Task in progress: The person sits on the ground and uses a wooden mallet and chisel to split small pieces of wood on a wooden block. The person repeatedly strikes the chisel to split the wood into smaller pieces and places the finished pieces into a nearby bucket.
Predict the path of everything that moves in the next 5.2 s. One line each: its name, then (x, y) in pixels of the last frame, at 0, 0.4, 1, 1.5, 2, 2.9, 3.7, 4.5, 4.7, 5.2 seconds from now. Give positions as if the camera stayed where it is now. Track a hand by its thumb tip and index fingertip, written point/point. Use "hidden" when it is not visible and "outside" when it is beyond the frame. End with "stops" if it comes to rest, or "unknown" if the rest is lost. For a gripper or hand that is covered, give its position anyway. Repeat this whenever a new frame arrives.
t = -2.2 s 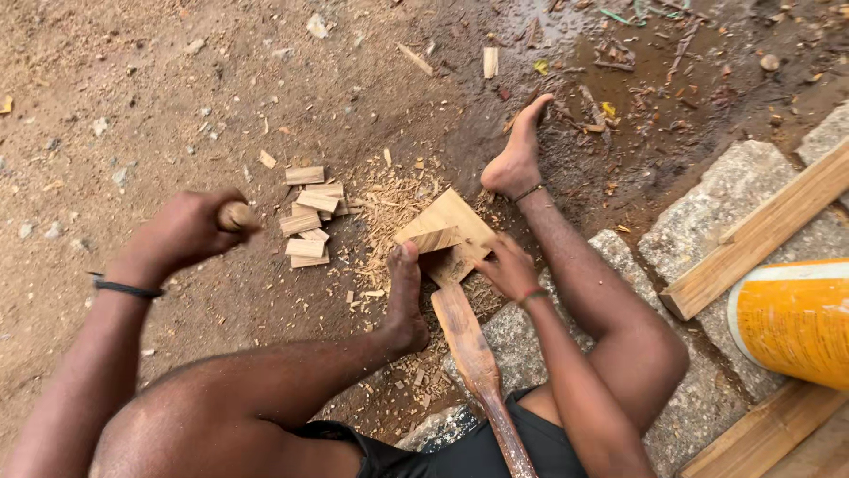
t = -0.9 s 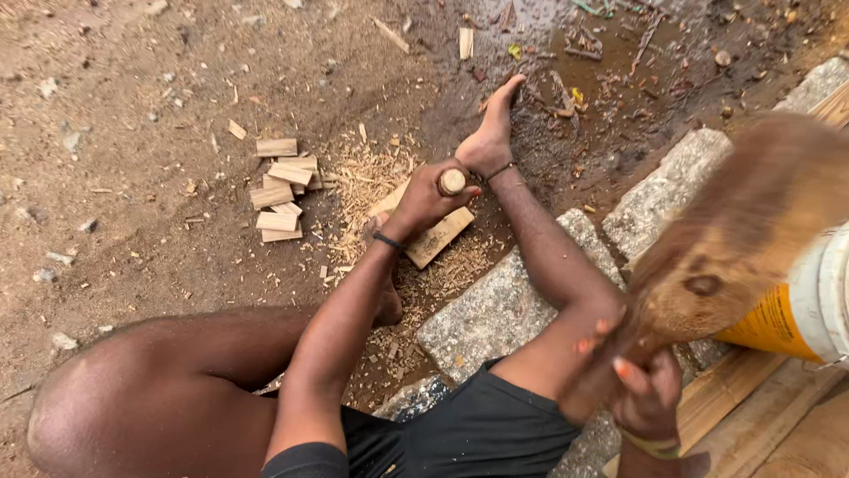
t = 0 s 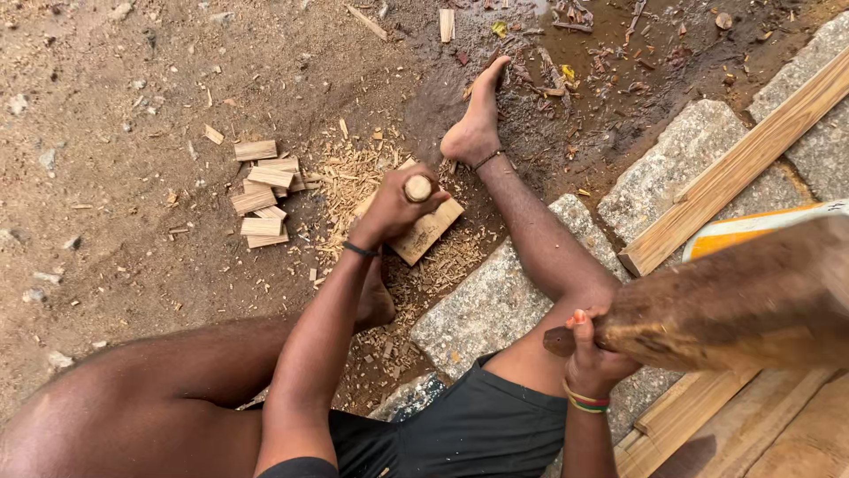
wooden mallet: (716, 316) (715, 296) (737, 324) (812, 226) (498, 194) (653, 282) (646, 271) (636, 269) (636, 270) (626, 266)
wooden-handled chisel: (418, 190) (418, 188) (428, 187) (442, 183) (436, 187) (427, 195) (433, 196) (424, 192) stops
right hand: (584, 311)/(608, 309) (587, 305)/(603, 309) (636, 299)/(690, 291) (525, 84)/(531, 78) (512, 300)/(544, 251) (586, 324)/(590, 325) (585, 319)/(588, 323) (579, 320)/(583, 325) (579, 320)/(584, 321) (570, 320)/(576, 324)

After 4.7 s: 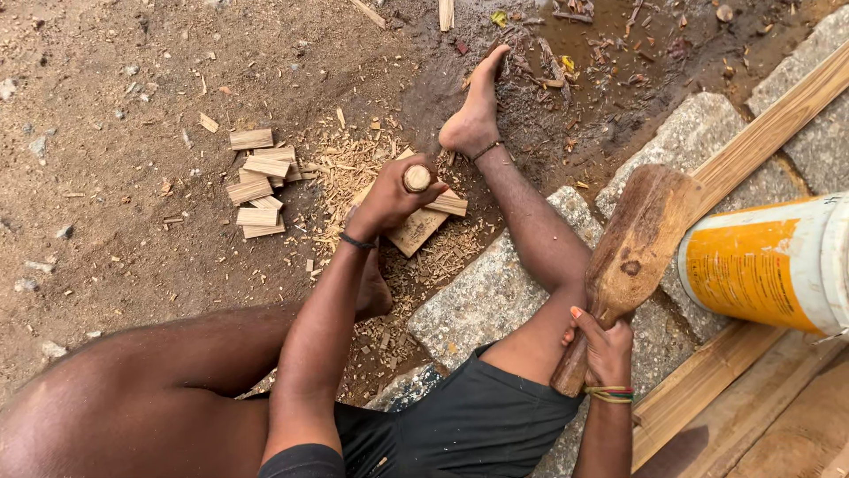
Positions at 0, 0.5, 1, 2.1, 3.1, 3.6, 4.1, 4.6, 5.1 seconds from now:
wooden mallet: (631, 262) (621, 258) (633, 241) (482, 229) (612, 255) (602, 257) (583, 254) (675, 224) (475, 191)
wooden-handled chisel: (417, 179) (423, 179) (424, 176) hidden (418, 179) (402, 168) (416, 177) stops
left hand: (447, 192)/(435, 189) (450, 192)/(435, 188) (451, 190)/(437, 186) (447, 213)/(440, 208) (444, 191)/(427, 186) (431, 182)/(414, 179) (442, 194)/(427, 187) (440, 191)/(430, 181) (431, 185)/(433, 140)
right hand: (576, 311)/(580, 312) (567, 311)/(572, 315) (561, 299)/(581, 299) (508, 289)/(534, 259) (564, 315)/(571, 316) (559, 314)/(569, 317) (552, 314)/(564, 317) (572, 278)/(594, 282) (513, 247)/(546, 221)

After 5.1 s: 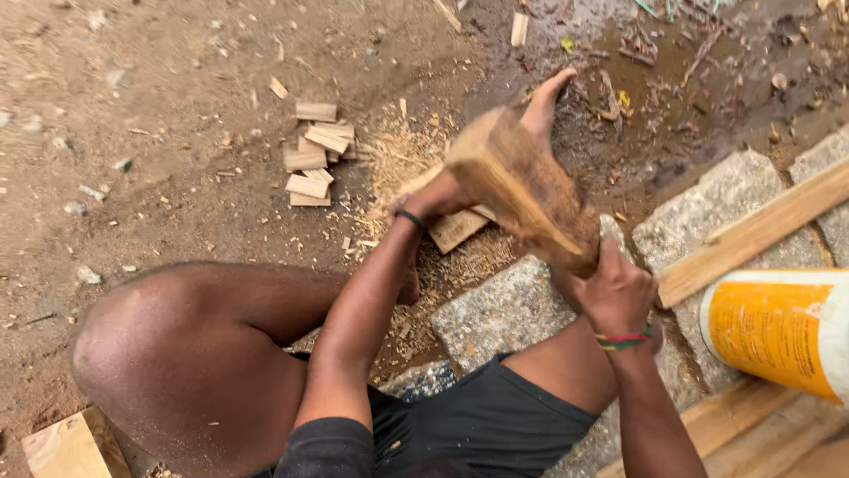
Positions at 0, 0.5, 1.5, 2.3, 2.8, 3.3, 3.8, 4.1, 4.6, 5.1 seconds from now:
wooden mallet: (537, 206) (668, 177) (669, 297) (641, 297) (637, 290) (621, 279) (685, 256) (809, 316) (524, 206) (611, 265)
wooden-handled chisel: (483, 178) (485, 179) (479, 180) (473, 174) (479, 178) (479, 180) (474, 173) (477, 173) (468, 177) (460, 180)
left hand: (502, 191)/(509, 150) (498, 204)/(491, 192) (498, 198)/(482, 192) (492, 196)/(481, 187) (502, 195)/(483, 189) (497, 199)/(481, 191) (495, 193)/(478, 185) (497, 196)/(486, 185) (482, 206)/(485, 185) (486, 195)/(480, 187)
right hand: (564, 266)/(602, 247) (579, 252)/(614, 238) (598, 347)/(607, 353) (584, 346)/(593, 351) (584, 342)/(598, 346) (576, 329)/(593, 331) (595, 303)/(625, 303) (794, 292)/(804, 298) (548, 270)/(579, 254) (568, 320)/(585, 312)

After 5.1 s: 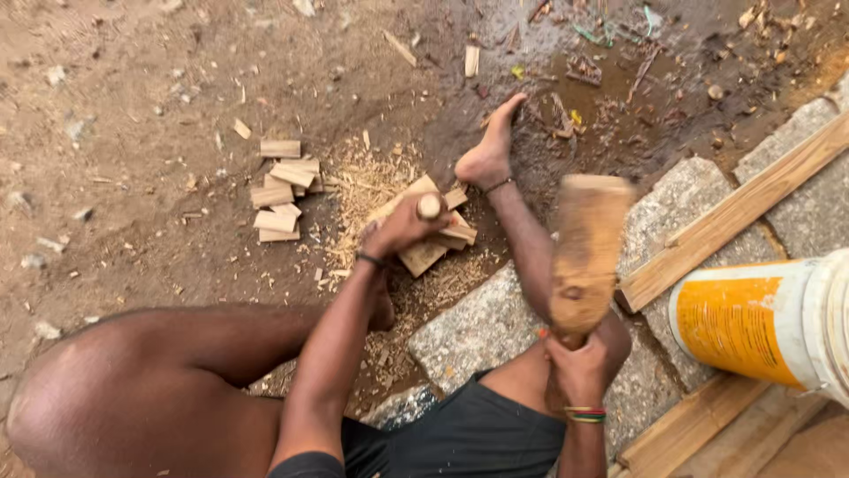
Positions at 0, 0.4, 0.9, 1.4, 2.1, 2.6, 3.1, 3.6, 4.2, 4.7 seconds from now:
wooden mallet: (582, 275) (616, 294) (573, 282) (569, 279) (756, 305) (488, 212) (626, 181) (505, 248) (570, 268) (559, 263)
wooden-handled chisel: (428, 207) (424, 197) (448, 207) (440, 197) (437, 197) (435, 197) (432, 196) (431, 207) (439, 200) (449, 218)
left hand: (455, 219)/(449, 211) (452, 209)/(434, 209) (463, 224)/(454, 214) (461, 217)/(446, 210) (457, 214)/(444, 208) (448, 220)/(450, 202) (452, 213)/(440, 207) (443, 220)/(446, 198) (458, 213)/(445, 205) (460, 238)/(450, 225)
right hand: (547, 333)/(563, 323) (561, 341)/(568, 341) (542, 339)/(558, 329) (539, 337)/(552, 340) (697, 281)/(717, 286) (529, 285)/(556, 258) (543, 259)/(571, 251) (500, 299)/(523, 277) (526, 311)/(530, 312) (519, 315)/(526, 314)

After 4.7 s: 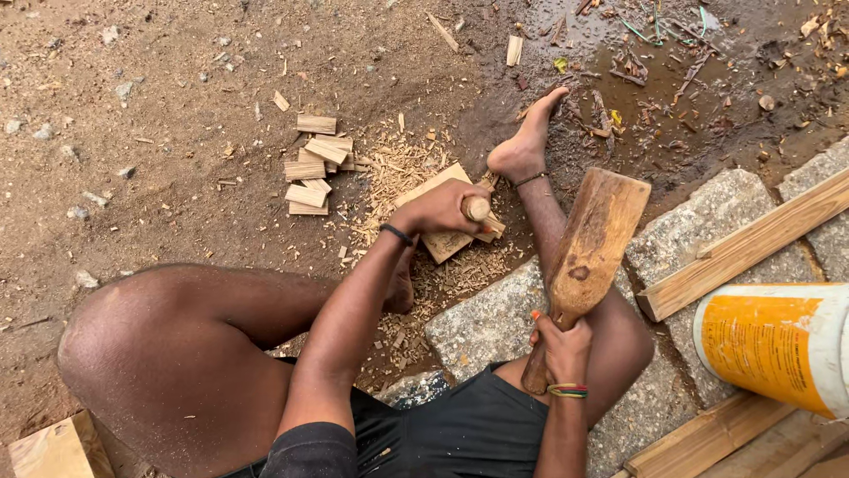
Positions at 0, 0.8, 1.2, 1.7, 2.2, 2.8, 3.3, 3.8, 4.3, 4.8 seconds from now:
wooden mallet: (584, 266) (596, 256) (627, 250) (796, 295) (520, 208) (633, 173) (539, 221) (579, 253) (561, 241) (572, 235)
wooden-handled chisel: (476, 208) (458, 180) (461, 179) (468, 179) (467, 181) (465, 183) (460, 192) (458, 178) (433, 160) (456, 177)
left hand: (485, 230)/(476, 216) (478, 203)/(467, 194) (481, 200)/(467, 191) (487, 199)/(477, 190) (482, 197)/(483, 177) (484, 207)/(471, 196) (476, 209)/(478, 191) (478, 199)/(466, 188) (459, 185)/(451, 177) (473, 202)/(462, 190)
right hand: (536, 314)/(543, 313) (541, 307)/(547, 312) (554, 299)/(561, 301) (715, 259)/(748, 265) (546, 262)/(572, 250) (557, 243)/(583, 231) (522, 274)/(543, 258) (533, 301)/(538, 299) (521, 296)/(535, 292) (526, 291)/(535, 295)

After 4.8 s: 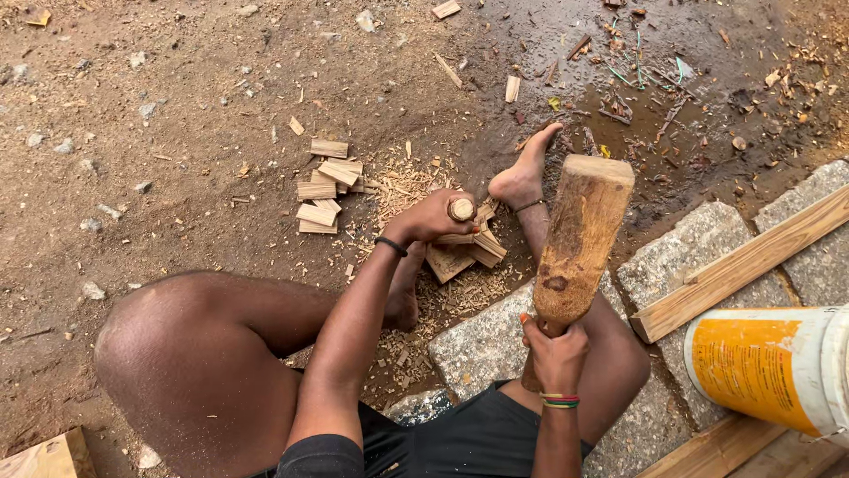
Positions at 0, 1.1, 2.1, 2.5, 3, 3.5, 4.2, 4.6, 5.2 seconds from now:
wooden mallet: (569, 266) (529, 227) (561, 283) (573, 296) (555, 298) (573, 296) (676, 272) (713, 269) (501, 233)
right hand: (527, 318)/(535, 323) (541, 294)/(572, 284) (523, 334)/(529, 335) (528, 346)/(533, 346) (516, 349)/(528, 347) (527, 345)/(532, 346) (571, 307)/(573, 324) (597, 303)/(621, 300) (536, 289)/(563, 266)

